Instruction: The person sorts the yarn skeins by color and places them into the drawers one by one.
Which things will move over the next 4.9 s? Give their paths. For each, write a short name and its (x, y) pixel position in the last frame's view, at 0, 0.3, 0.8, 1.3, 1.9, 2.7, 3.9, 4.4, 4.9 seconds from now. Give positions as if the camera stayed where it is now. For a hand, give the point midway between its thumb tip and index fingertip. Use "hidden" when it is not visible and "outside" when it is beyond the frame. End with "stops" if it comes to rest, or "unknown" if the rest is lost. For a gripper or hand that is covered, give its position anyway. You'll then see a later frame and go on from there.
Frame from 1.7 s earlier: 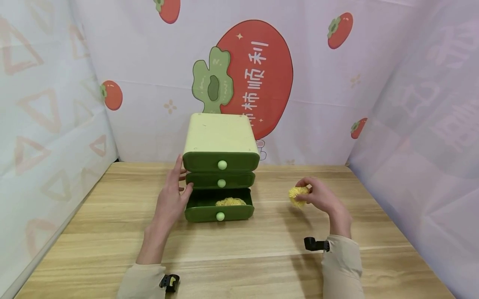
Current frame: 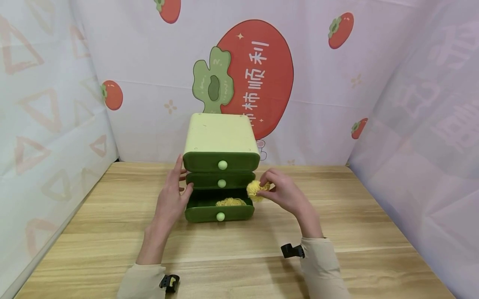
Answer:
yellow yarn skein: (257, 190) (250, 193) (241, 200) (240, 198) (240, 195) hidden (240, 193) stops
right hand: (260, 193) (253, 198) (245, 203) (243, 200) (241, 201) (234, 204) (217, 223) (217, 219) (217, 210)

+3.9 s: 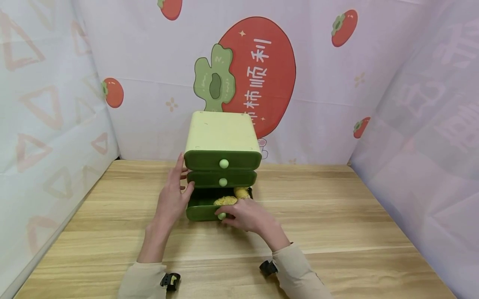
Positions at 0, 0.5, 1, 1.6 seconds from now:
green drawer with round knob: (221, 208) (220, 207) (221, 201) (221, 196)
right hand: (218, 222) (218, 218) (218, 209) (219, 200)

